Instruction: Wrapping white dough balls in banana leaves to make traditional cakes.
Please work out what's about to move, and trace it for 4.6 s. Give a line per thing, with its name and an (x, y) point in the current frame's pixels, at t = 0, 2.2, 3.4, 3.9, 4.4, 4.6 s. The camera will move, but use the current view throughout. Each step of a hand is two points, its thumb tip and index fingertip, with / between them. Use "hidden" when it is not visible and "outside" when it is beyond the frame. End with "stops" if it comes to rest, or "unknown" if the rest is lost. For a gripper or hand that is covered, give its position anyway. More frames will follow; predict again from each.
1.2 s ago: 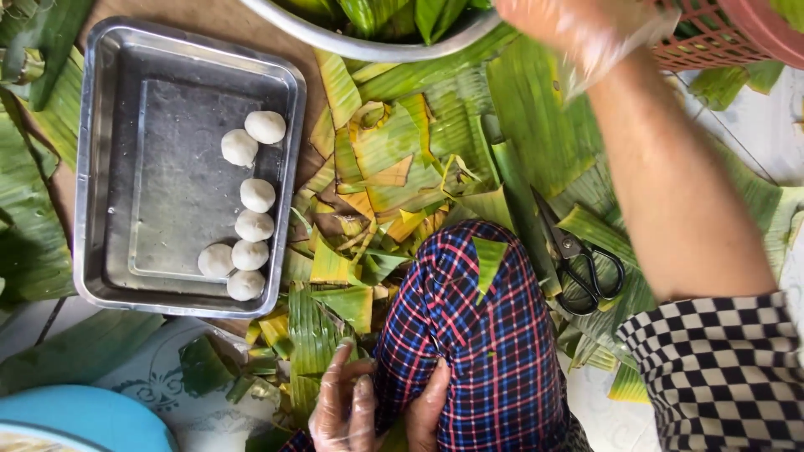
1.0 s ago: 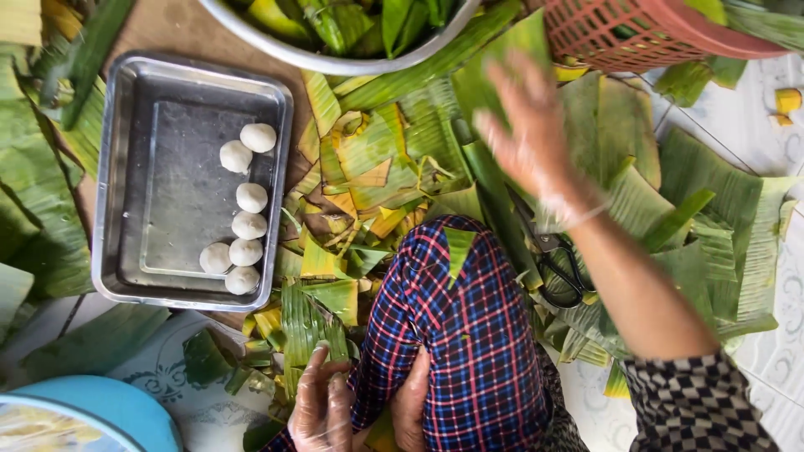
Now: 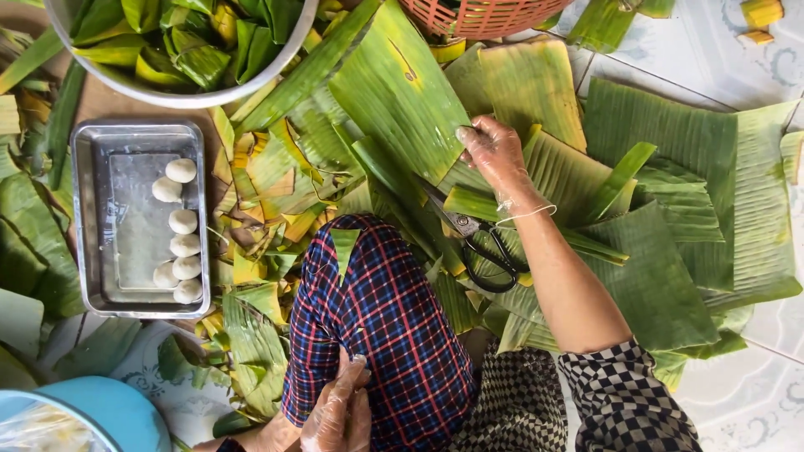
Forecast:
large banana leaf wrapper: hidden outside outside outside outside (299, 30)
green banana leaf with yellow-brown spot: (397, 94) (430, 89) stops
left hand: (361, 392)/(354, 366) (17, 214)/outside outside outside (104, 78)/(111, 56) (288, 104)/(327, 77)

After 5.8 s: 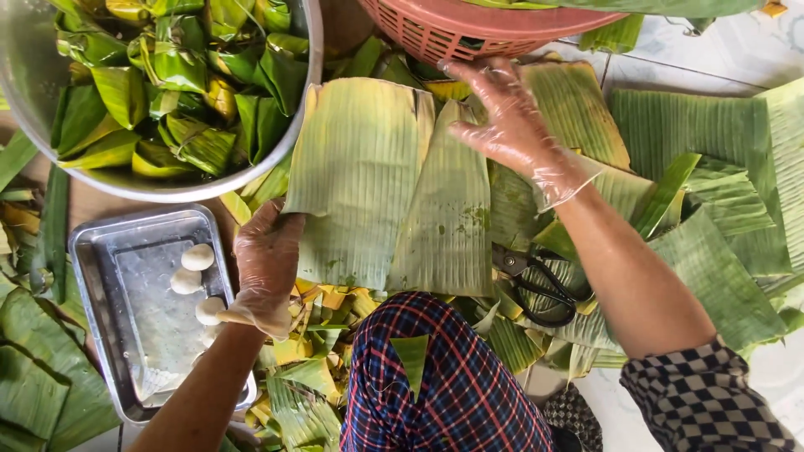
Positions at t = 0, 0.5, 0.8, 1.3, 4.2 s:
large banana leaf wrapper: (389, 188) (386, 219) (421, 271) (430, 218) (425, 443)
left hand: (306, 215)/(306, 197) (309, 213)/(263, 141) (425, 218)/(499, 179) (195, 182)/(174, 212) outside
right hand: (455, 126)/(446, 65) (446, 166)/(443, 163) (460, 268)/(462, 269) (690, 145)/(695, 138) outside

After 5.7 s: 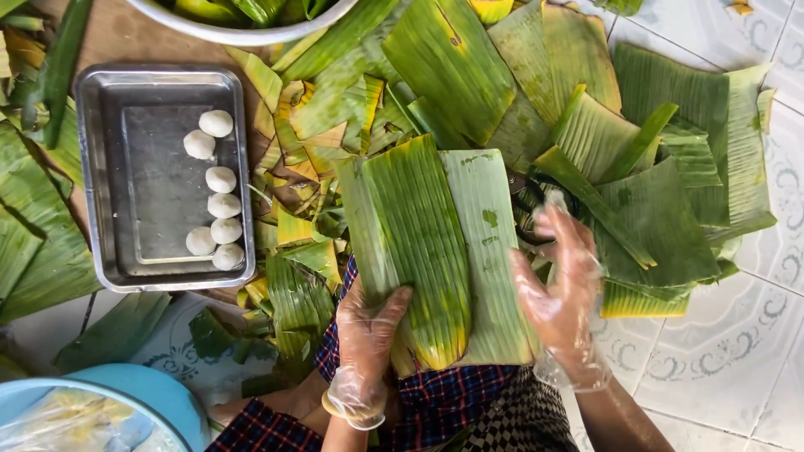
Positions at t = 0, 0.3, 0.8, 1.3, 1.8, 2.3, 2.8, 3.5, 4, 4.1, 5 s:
large banana leaf wrapper: (433, 257) (432, 257) (447, 267) (440, 258) (420, 266) (438, 289) (433, 270) (431, 273) (431, 267) (422, 257) (374, 205)
left hand: (410, 297)/(394, 264) (414, 297)/(399, 266) (422, 299)/(410, 268) (415, 273)/(405, 248) (402, 272)/(410, 243) (400, 295)/(411, 289) (405, 299)/(417, 275) (399, 285)/(425, 269) (413, 298)/(412, 273) (401, 294)/(402, 281) (317, 275)/(310, 258)
right hand: (509, 248)/(555, 200) (463, 293)/(483, 226) (506, 272)/(530, 223) (489, 282)/(488, 264) (456, 340)/(443, 280) (500, 280)/(463, 266) (481, 296)/(475, 294) (483, 295)/(477, 293) (476, 282)/(470, 277) (475, 278)/(466, 266) (395, 267)/(436, 172)

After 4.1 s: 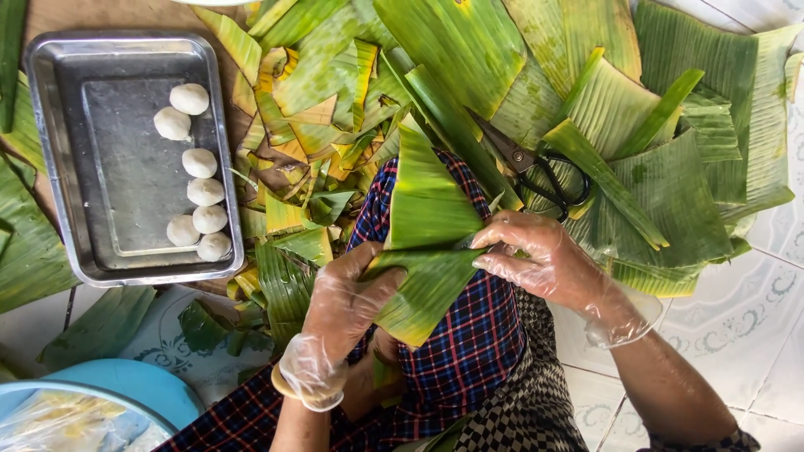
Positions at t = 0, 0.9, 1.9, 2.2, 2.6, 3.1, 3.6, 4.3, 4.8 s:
large banana leaf wrapper: (427, 241) (379, 188) (393, 304) (373, 311) (349, 308) (378, 244) (373, 228) (344, 216) (354, 241)
black-handled scissors: (528, 163) (528, 163) (528, 163) (528, 163) (528, 163) (528, 163) (531, 165) (574, 199) (491, 271)
left hand: (405, 282)/(407, 268) (315, 265)/(306, 248) (314, 270)/(311, 268) (308, 270)/(315, 266) (309, 280)/(296, 265) (322, 306)/(358, 258) (355, 281)/(303, 225) (343, 266)/(348, 244) (354, 286)/(358, 280)
right hand: (483, 263)/(474, 250) (402, 258)/(452, 152) (395, 283)/(373, 274) (384, 288)/(365, 287) (406, 342)/(370, 254) (381, 281)/(367, 287) (531, 214)/(538, 177) (577, 219)/(571, 208) (525, 356)/(500, 261)

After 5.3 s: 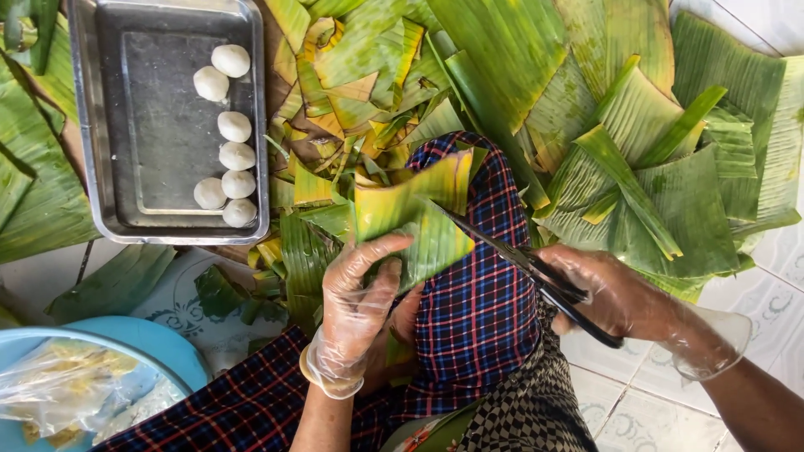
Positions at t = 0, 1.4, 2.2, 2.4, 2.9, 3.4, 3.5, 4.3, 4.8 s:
large banana leaf wrapper: (415, 223) (444, 287) (330, 231) (343, 246) (339, 304) (359, 305) (360, 313) (326, 310) (355, 296)
black-handled scissors: (530, 266) (529, 274) (551, 149) stops
left hand: (401, 273)/(412, 248) (415, 304)/(443, 293) (352, 263)/(354, 251) (321, 309)/(299, 291) (352, 339)/(274, 305) (337, 339)/(325, 328) (336, 348)/(325, 337) (351, 328)/(341, 304) (379, 303)/(362, 273)
right hand: (552, 321)/(534, 279) (545, 292)/(531, 275) (372, 280)/(360, 272) (378, 281)/(378, 268) (357, 295)/(348, 268) (367, 285)/(360, 267) (367, 281)/(360, 266) (368, 248)/(354, 259) (364, 234)/(355, 193)

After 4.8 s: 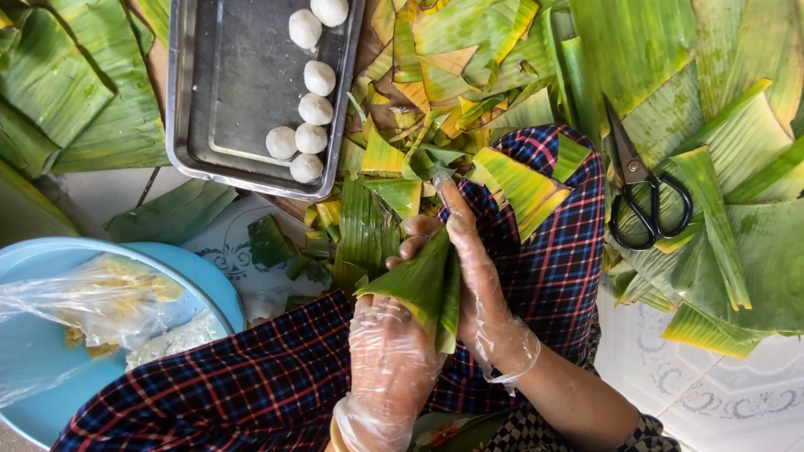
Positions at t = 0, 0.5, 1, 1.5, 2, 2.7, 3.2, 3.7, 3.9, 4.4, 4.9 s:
large banana leaf wrapper: (421, 286) (433, 245) (458, 144) (464, 143) (448, 127) (446, 134) (405, 136) (389, 146) (383, 147) (382, 150) (379, 157)
white dough ball: (304, 28) (302, 24) (301, 20) (299, 17) (256, 103) (249, 100) (246, 108) (250, 102) (254, 114) (252, 106) (321, 158)
left hand: (443, 299)/(435, 265) (439, 339)/(436, 282) (267, 118)/(269, 74) (298, 16)/outside (257, 133)/(256, 71) (252, 119)/(253, 63) (258, 130)/(243, 84) (236, 125)/(253, 83) (255, 128)/(258, 89) (243, 131)/(264, 85) (322, 168)/(319, 132)
right hand: (451, 226)/(441, 178) (450, 224)/(446, 192) (473, 119)/(474, 118) (478, 64)/(453, 43) (463, 54)/(435, 36) (456, 53)/(434, 41) (416, 88)/(417, 77) (398, 79)/(383, 71) (395, 76)/(380, 71) (394, 80)/(381, 75) (394, 93)/(375, 88)

